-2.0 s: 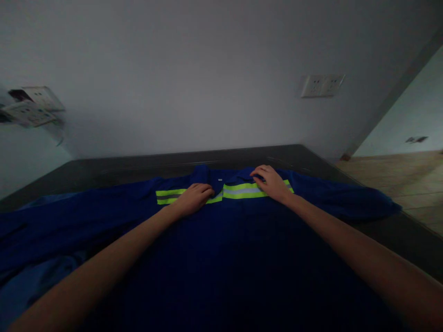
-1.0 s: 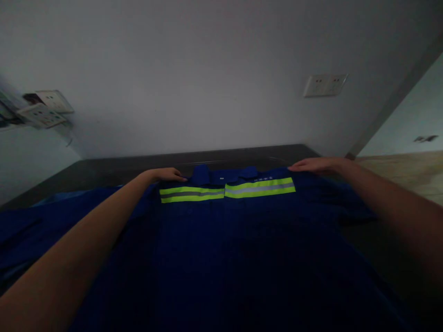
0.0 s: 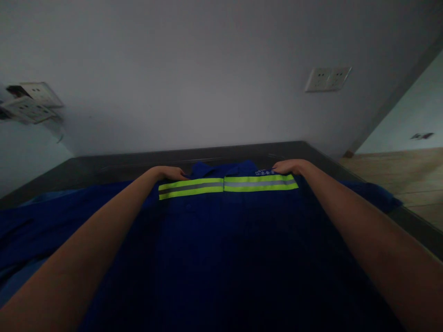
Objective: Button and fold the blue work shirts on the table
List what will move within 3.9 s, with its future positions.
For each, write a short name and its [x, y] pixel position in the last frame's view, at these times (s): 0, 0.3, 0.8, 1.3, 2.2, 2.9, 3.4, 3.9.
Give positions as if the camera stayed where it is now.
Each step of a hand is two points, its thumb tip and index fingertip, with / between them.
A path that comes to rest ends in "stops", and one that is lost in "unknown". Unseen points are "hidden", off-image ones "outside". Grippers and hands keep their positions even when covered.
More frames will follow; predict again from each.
dark blue work shirt with reflective stripe: [226, 242] [226, 242] [223, 271] [231, 298] outside outside outside outside
left hand: [191, 180]/[189, 182] [188, 176]/[190, 177] [154, 240]/[171, 238] [156, 268]/[188, 252] outside/[195, 326] [189, 328]/[193, 315] [143, 331]/[171, 313] [168, 312]/[193, 296]
right hand: [264, 175]/[270, 181] [268, 180]/[267, 182] [322, 219]/[307, 200] [308, 269]/[276, 257] outside [296, 314]/[295, 308] outside [311, 311]/[289, 295]

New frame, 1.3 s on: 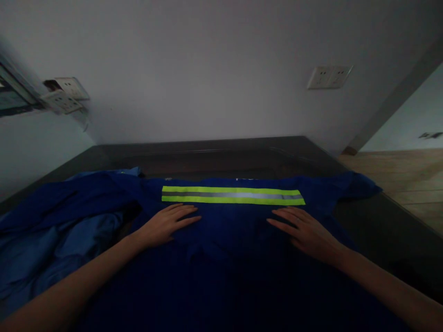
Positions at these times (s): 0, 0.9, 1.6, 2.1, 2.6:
dark blue work shirt with reflective stripe: [232, 254] [237, 294] [237, 289] [238, 293] [237, 284]
left hand: [175, 228]/[200, 217] [203, 266]/[208, 257] [204, 258]/[205, 253] [174, 256]/[191, 248] [188, 251]/[206, 242]
right hand: [292, 231]/[267, 221] [289, 294]/[283, 287] [279, 252]/[278, 251] [309, 266]/[294, 260] [290, 252]/[275, 244]

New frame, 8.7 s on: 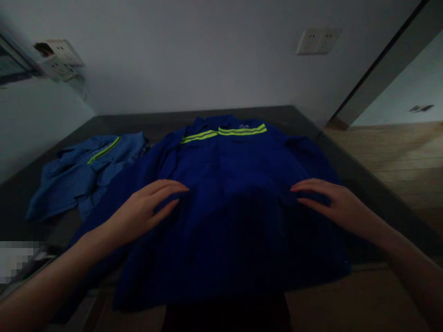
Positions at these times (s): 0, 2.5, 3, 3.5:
dark blue work shirt with reflective stripe: [225, 184] [222, 197] [217, 186] [216, 179]
left hand: [177, 202]/[187, 191] [90, 247]/[84, 242] [70, 237]/[71, 241] unknown
right hand: [300, 201]/[291, 194] [266, 209]/[252, 206] [170, 144]/[171, 139] [173, 145]/[177, 135]

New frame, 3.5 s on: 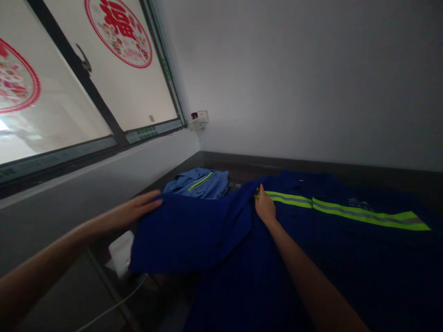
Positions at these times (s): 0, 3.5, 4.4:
dark blue work shirt with reflective stripe: [305, 263] hidden [328, 309]

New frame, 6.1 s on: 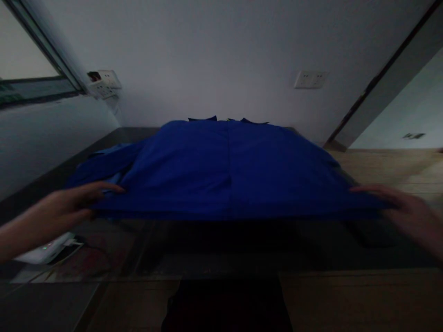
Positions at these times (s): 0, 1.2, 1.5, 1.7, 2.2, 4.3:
dark blue work shirt with reflective stripe: [230, 152] [229, 182] [229, 182] [229, 182] [228, 176] [225, 179]

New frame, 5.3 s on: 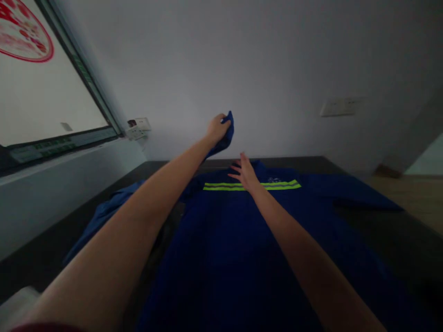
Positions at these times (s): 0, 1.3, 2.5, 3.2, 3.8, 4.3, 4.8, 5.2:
dark blue work shirt with reflective stripe: [253, 235] [246, 237] [226, 222] [227, 224] [224, 220] [228, 222] [226, 226] [235, 237]
left hand: [231, 123]/[231, 124] [195, 200]/[194, 198] [190, 206]/[191, 197] [185, 206]/[188, 201] [184, 205]/[189, 197] [184, 205]/[191, 194] [181, 198]/[184, 193] [177, 199]/[179, 194]
right hand: [244, 154]/[239, 154] [294, 200]/[295, 191] [202, 173]/[206, 171] [203, 173]/[202, 173] [201, 167]/[202, 167] [193, 183]/[196, 177] [192, 181]/[195, 177] [186, 199]/[194, 189]

